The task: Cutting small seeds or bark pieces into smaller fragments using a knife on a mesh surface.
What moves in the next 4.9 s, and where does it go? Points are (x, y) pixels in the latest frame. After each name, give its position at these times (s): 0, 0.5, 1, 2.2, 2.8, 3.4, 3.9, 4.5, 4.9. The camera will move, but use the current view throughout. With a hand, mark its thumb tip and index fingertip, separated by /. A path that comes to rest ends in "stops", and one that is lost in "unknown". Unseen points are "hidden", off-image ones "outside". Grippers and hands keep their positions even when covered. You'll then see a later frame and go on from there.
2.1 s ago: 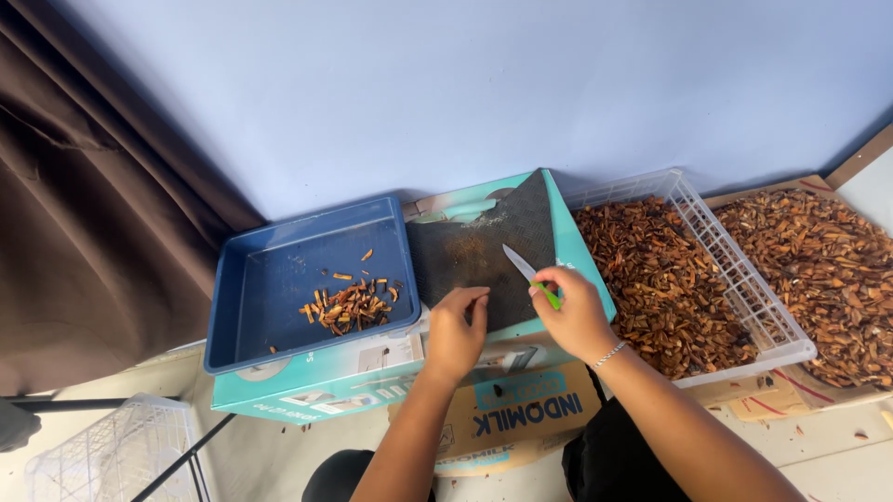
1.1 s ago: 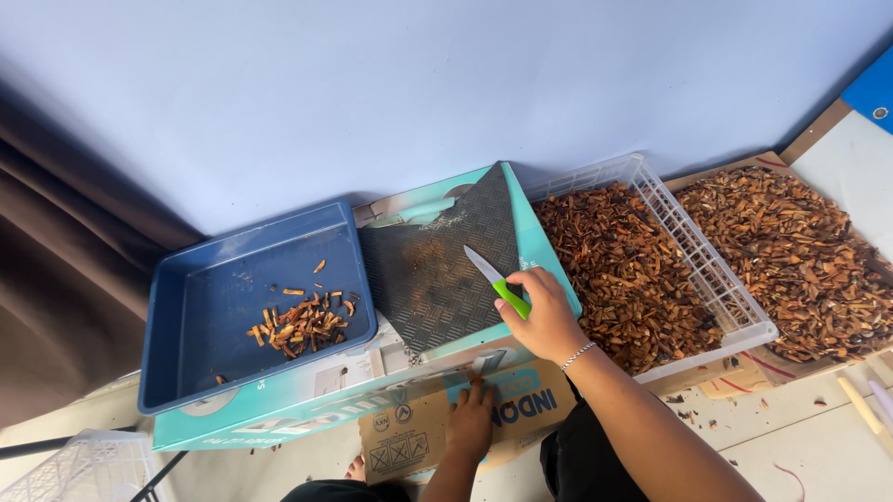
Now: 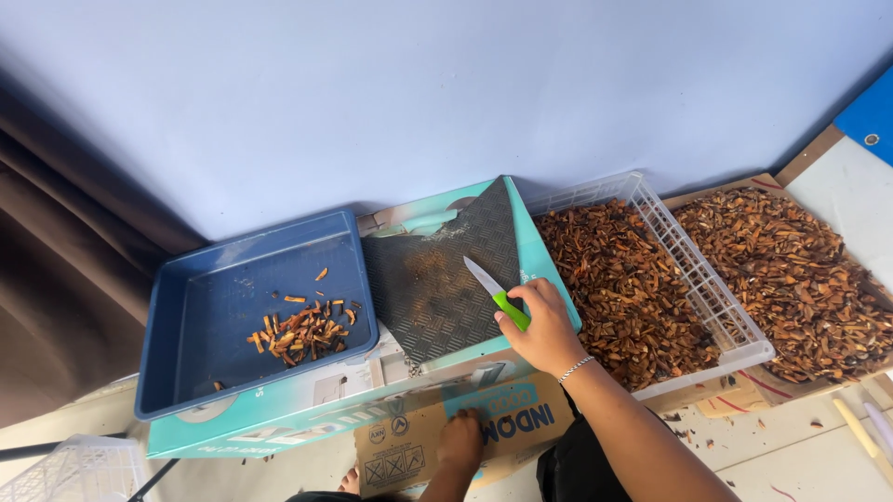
green-handled knife: (500, 296) (500, 294) (500, 296) (468, 325) (465, 320) (463, 318) stops
left hand: (470, 429)/(469, 419) (484, 346)/(488, 334) (440, 321)/(446, 307) (442, 315)/(442, 311) stops
right hand: (503, 316)/(510, 299) (509, 304)/(510, 303) (508, 311)/(507, 299) (483, 348)/(472, 325) (479, 342)/(468, 324) (476, 332)/(466, 316) (479, 338)/(463, 316) (480, 347)/(460, 316) (473, 354)/(456, 317)

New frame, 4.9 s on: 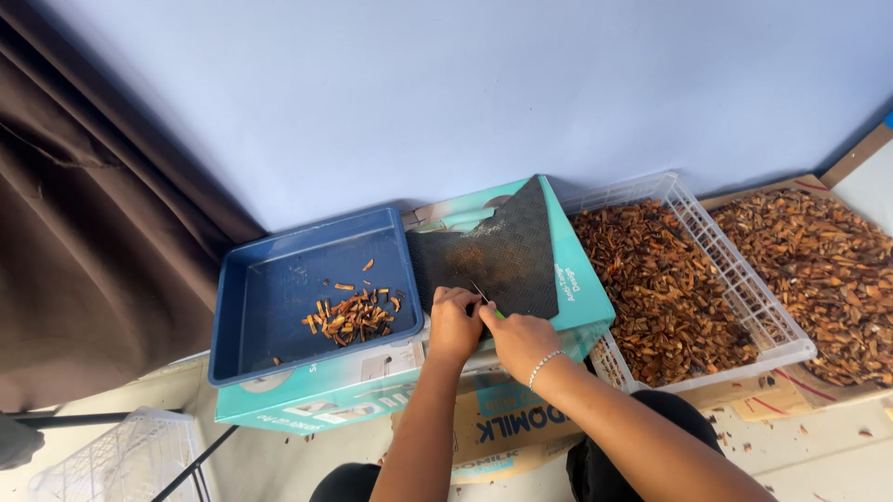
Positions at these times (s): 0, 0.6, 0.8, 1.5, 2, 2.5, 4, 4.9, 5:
green-handled knife: (491, 305) (504, 311) (504, 313) (502, 305) (518, 304) (516, 310) stops
right hand: (507, 339)/(491, 305) (514, 320)/(507, 306) (514, 325)/(507, 311) (522, 327)/(509, 313) (531, 322)/(519, 309) (531, 328)/(517, 312) (526, 333)/(515, 317) (531, 335)/(515, 319) (537, 333)/(519, 318)

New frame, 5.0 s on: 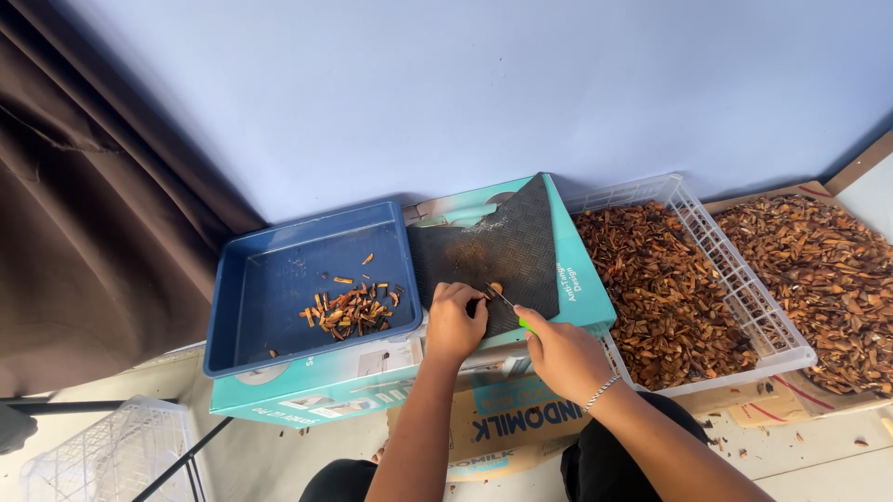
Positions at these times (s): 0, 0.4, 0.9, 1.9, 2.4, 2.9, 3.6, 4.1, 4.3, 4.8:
green-handled knife: (518, 314) (543, 296) (543, 290) (531, 302) (530, 307) (527, 307) (522, 311) (517, 309) (514, 306) (511, 302)
left hand: (478, 305)/(480, 299) (482, 309)/(494, 297) (478, 305)/(479, 304) (370, 293)/(362, 303) (487, 314)/(490, 296) (484, 318)/(494, 297) stops
right hand: (537, 333)/(520, 317) (555, 314)/(540, 292) (554, 305)/(542, 285) (546, 312)/(531, 295) (543, 315)/(528, 296) (541, 317)/(526, 297) (540, 325)/(524, 300) (534, 324)/(523, 310) (533, 324)/(521, 306) (538, 330)/(516, 297)

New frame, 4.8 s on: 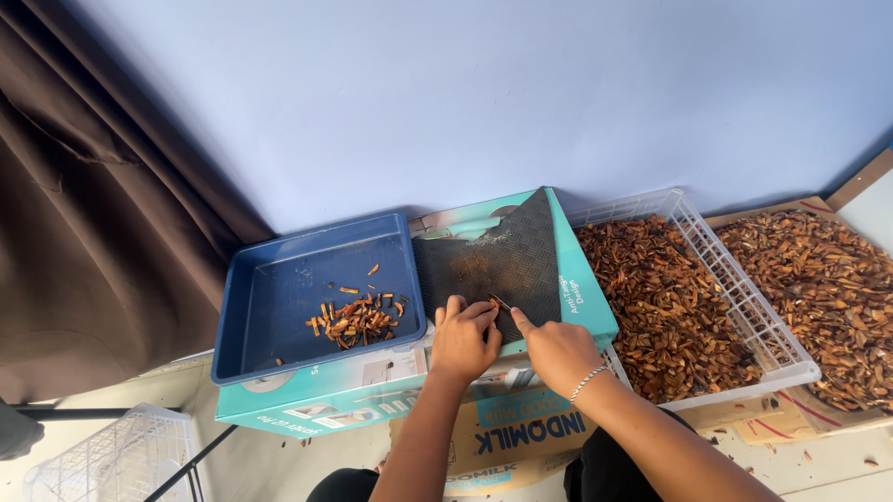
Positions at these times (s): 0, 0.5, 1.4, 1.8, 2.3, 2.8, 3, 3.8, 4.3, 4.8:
green-handled knife: (515, 312) (524, 315) (538, 301) (539, 299) (539, 291) (539, 291) (539, 291) (539, 291) (539, 291) (540, 299)
dark brown bark piece: hidden hidden hidden hidden hidden hidden hidden (647, 277) (498, 307) (492, 298)
left hand: (490, 326)/(497, 313) (492, 327)/(493, 315) (487, 316)/(484, 317) (441, 298)/(439, 300) (349, 307)/(343, 311) (344, 303)/(347, 290) (354, 301)/(358, 289) (467, 326)/(478, 316) (488, 324)/(494, 311) (488, 311)/(490, 293)
right hand: (542, 340)/(521, 307) (544, 334)/(527, 317) (557, 316)/(555, 303) (559, 313)/(559, 305) (625, 292)/(622, 277) (628, 310)/(625, 294) (625, 311)/(611, 287) (656, 278)/(651, 271) (508, 309)/(499, 302) (542, 314)/(547, 297)

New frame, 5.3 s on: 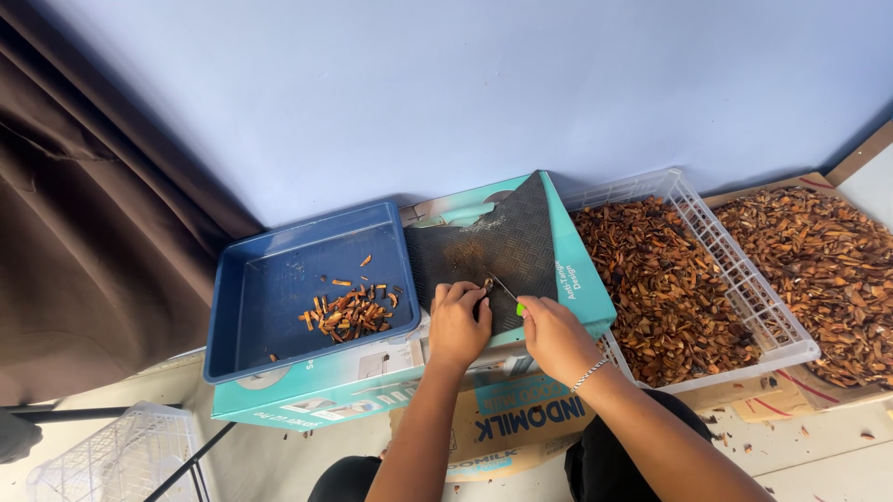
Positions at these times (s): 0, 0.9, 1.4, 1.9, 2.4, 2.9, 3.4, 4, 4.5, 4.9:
green-handled knife: (519, 304) (513, 310) (504, 301) (496, 294) (505, 299) (506, 301) (493, 296) (509, 308) (518, 293) (522, 295)
right hand: (527, 313)/(520, 305) (522, 324)/(511, 307) (521, 321)/(506, 303) (516, 315)/(496, 291) (513, 314)/(502, 300) (516, 313)/(505, 299) (518, 319)/(493, 291) (523, 320)/(509, 306) (533, 310)/(519, 293) (535, 313)/(523, 295)

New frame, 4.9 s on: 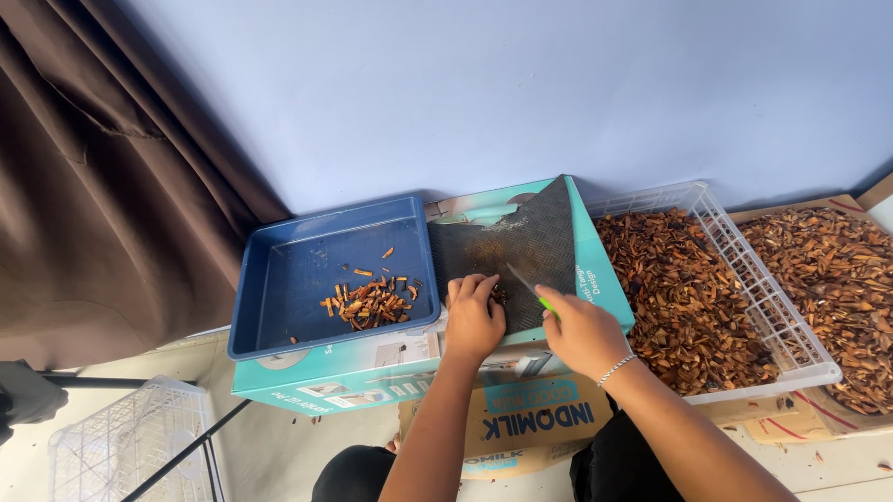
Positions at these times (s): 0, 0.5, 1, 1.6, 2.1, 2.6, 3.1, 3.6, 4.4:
green-handled knife: (540, 296) (557, 291) (551, 293) stops
left hand: (490, 304)/(497, 283) (503, 301)/(503, 299) (487, 306)/(491, 301) (480, 316)/(495, 307) (477, 310)/(483, 308) (385, 284)/(390, 277) (472, 306)/(480, 294) (471, 298)/(472, 295) (423, 327)/(421, 305)
right hand: (551, 314)/(540, 295) (561, 306)/(562, 286) (565, 299)/(569, 281) (567, 298)/(570, 281) (568, 299)/(571, 284) (567, 297)/(570, 282) (567, 294)/(570, 282) (566, 296)/(569, 284) (615, 271)/(610, 264)

